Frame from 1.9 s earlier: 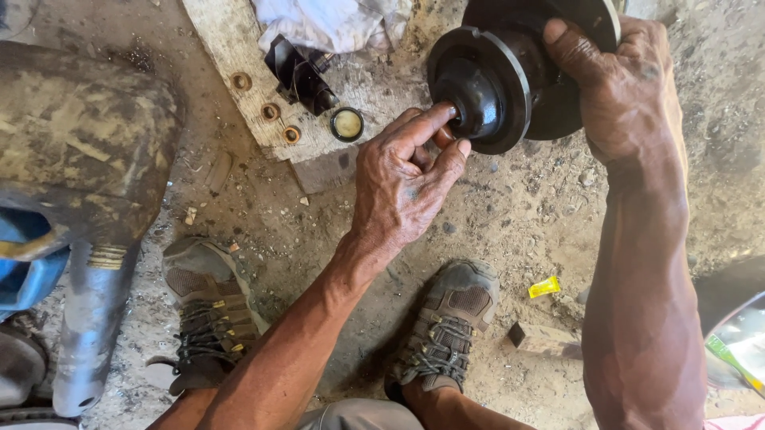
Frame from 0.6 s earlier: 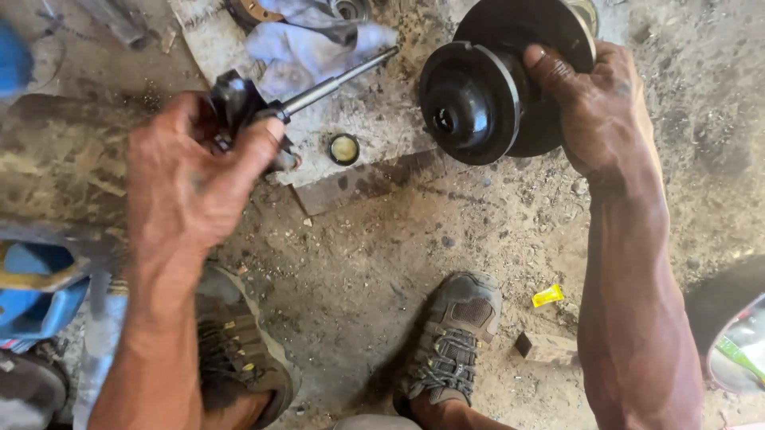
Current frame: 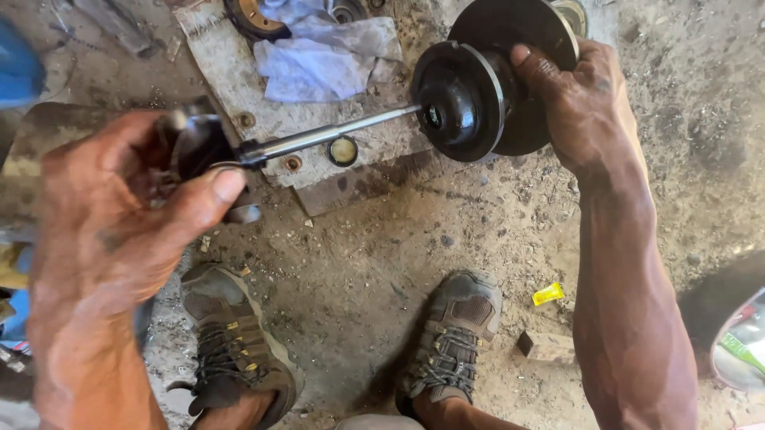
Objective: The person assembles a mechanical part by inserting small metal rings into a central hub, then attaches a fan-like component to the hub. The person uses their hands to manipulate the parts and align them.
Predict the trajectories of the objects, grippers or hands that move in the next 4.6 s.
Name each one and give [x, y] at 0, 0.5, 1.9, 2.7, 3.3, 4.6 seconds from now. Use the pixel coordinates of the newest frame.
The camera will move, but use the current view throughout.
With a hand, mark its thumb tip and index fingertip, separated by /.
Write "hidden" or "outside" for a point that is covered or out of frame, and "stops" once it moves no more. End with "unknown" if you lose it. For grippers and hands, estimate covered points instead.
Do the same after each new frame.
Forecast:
turbine wheel with shaft: [215, 161] [286, 152] [245, 67] stops
left hand: [234, 177]/[208, 146] [304, 170]/[282, 152] [355, 178]/[335, 148] [358, 129]/[324, 81] [345, 141]/[326, 115] [357, 150]/[336, 126]
right hand: [513, 47]/[511, 56] [507, 49]/[507, 62] [505, 46]/[523, 62] [506, 50]/[513, 64] [505, 50]/[513, 62] [506, 47]/[524, 69]

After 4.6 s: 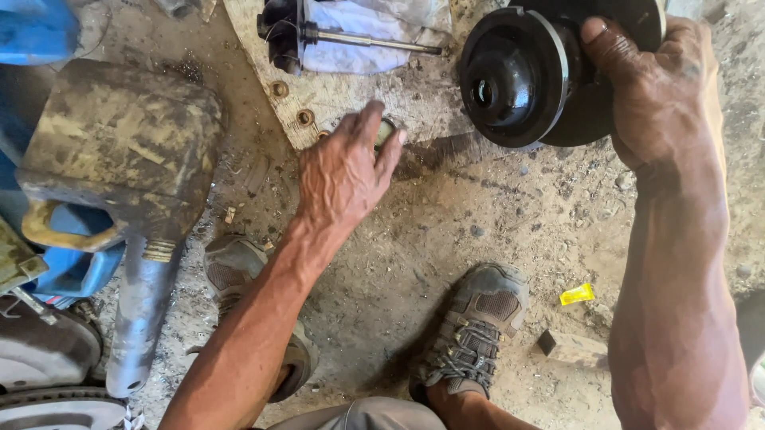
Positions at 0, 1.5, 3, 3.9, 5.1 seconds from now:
turbine wheel with shaft: [286, 31] [286, 31] [262, 129] [357, 120] [408, 118]
left hand: [396, 129]/[375, 102] [403, 96]/[362, 40] [319, 189]/[231, 83] [395, 175]/[343, 83] [435, 168]/[394, 90]
right hand: [583, 18]/[597, 47] [580, 18]/[587, 42] [583, 24]/[576, 41] [580, 18]/[587, 21] [583, 16]/[605, 5]

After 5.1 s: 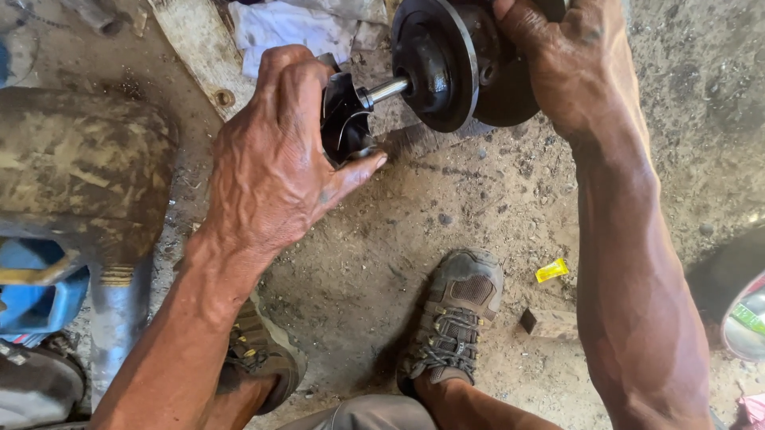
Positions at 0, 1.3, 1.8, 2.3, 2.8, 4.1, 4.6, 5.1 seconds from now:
turbine wheel with shaft: [344, 113] [346, 106] [346, 122] [349, 110] [367, 106] [377, 94] [389, 86] [379, 72]
white rag: [293, 30] [293, 30] [293, 30] [293, 30] [293, 30] [293, 30] [293, 30] [314, 19]
left hand: [383, 161]/[324, 87] [339, 103]/[345, 106] [355, 93]/[325, 113] [393, 132]/[331, 87] [408, 122]/[343, 81] [420, 113]/[353, 65] [416, 137]/[383, 69] [337, 34]/outside
right hand: outside outside outside [497, 0]/outside [495, 1]/outside [493, 5]/[502, 3] outside/[516, 12] outside

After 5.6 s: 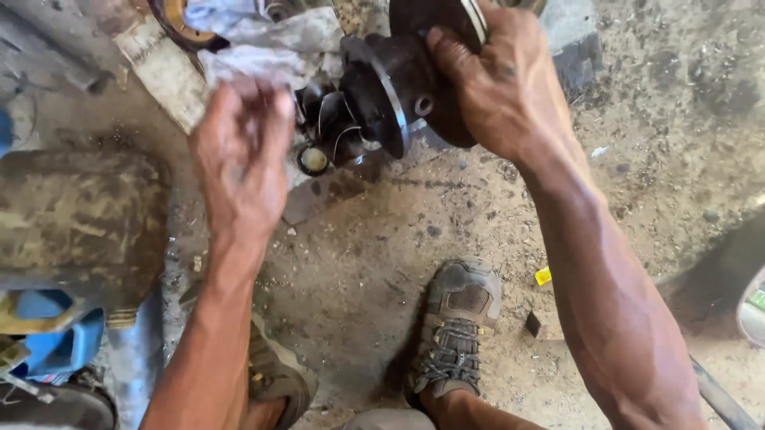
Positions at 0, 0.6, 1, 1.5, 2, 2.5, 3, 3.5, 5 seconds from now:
black turbo bearing housing: [410, 81] [406, 86] [408, 85] [407, 88] [414, 69] [384, 80] [380, 80] [383, 79] [376, 85]
turbine wheel with shaft: [330, 119] [327, 123] [330, 120] [325, 118] [313, 102] [318, 92] [319, 90] [322, 89] [316, 94]
left hand: [283, 98]/[284, 89] [306, 143]/[292, 130] [307, 142]/[293, 129] [302, 132]/[288, 114] [287, 126]/[278, 108] [293, 118]/[278, 96] [292, 107]/[279, 85] [295, 102]/[282, 78] [288, 103]/[278, 82]
right hand: [436, 34]/[438, 37] [433, 34]/[453, 10] [439, 35]/[460, 9] [431, 93]/outside [424, 116]/[440, 111] [425, 89]/outside [394, 72]/[395, 18] [383, 96]/[396, 17] [385, 81]/[395, 20]

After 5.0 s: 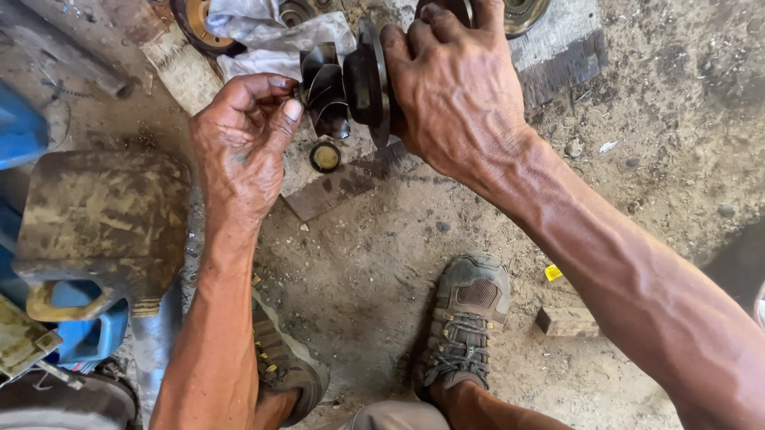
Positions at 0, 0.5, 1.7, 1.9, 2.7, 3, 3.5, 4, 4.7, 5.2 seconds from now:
black turbo bearing housing: [380, 81] [411, 57] [473, 93] [480, 101] [488, 80] [500, 92] [510, 98] [508, 100] stops
turbine wheel with shaft: [324, 91] [349, 28] [548, 67] [554, 93] [560, 128] [557, 133] [561, 131] [557, 134] [560, 139] [561, 140]
left hand: [298, 99]/[289, 81] [328, 106]/[336, 95] [429, 115]/[435, 36] [422, 130]/[454, 48] [525, 101]/[561, 33] [496, 145]/[569, 42] [482, 163]/[576, 25] [506, 104]/[570, 35] [523, 95]/[571, 39] [525, 95]/[573, 35]
right hand: [389, 77]/[398, 19] [386, 71]/[421, 32] [570, 90]/[574, 59] [572, 122]/[580, 90] [564, 154]/[591, 93] [563, 150]/[568, 106] [568, 144]/[567, 110] [574, 145]/[580, 133] stops

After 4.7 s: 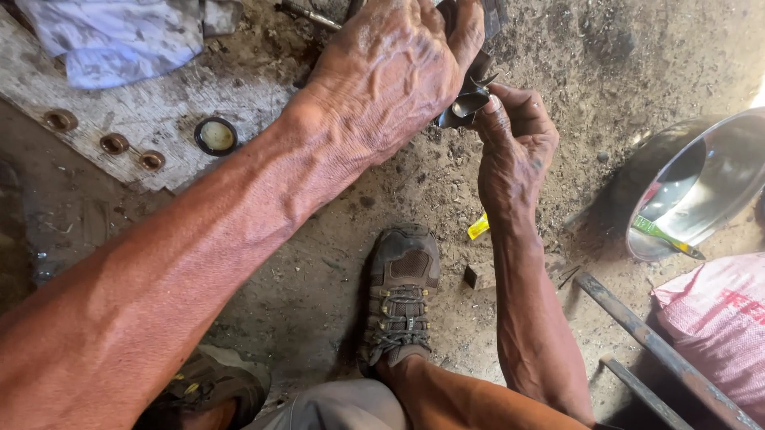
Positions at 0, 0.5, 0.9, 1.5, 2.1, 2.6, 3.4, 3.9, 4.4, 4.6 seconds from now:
black turbo bearing housing: [418, 60] [419, 58] [418, 59] [413, 55] [392, 23] outside outside outside outside [356, 5]
turbine wheel with shaft: [470, 96] [471, 96] [473, 93] [469, 91] [469, 75] [402, 52] [288, 12] [302, 6] [313, 11] [316, 16]
left hand: [429, 47]/outside [431, 48]/outside [429, 46]/outside [427, 45]/outside [429, 58]/outside [498, 134]/outside [253, 7]/[258, 17] [285, 4]/[287, 7] [281, 11]/[285, 14] [283, 5]/[292, 15]
right hand: [485, 101]/[490, 92] [484, 99]/[490, 91] [487, 97]/[491, 85] [487, 92]/[491, 82] [429, 121]/outside [378, 82]/[410, 3] [330, 46]/outside [320, 58]/outside [346, 50]/outside [336, 57]/outside

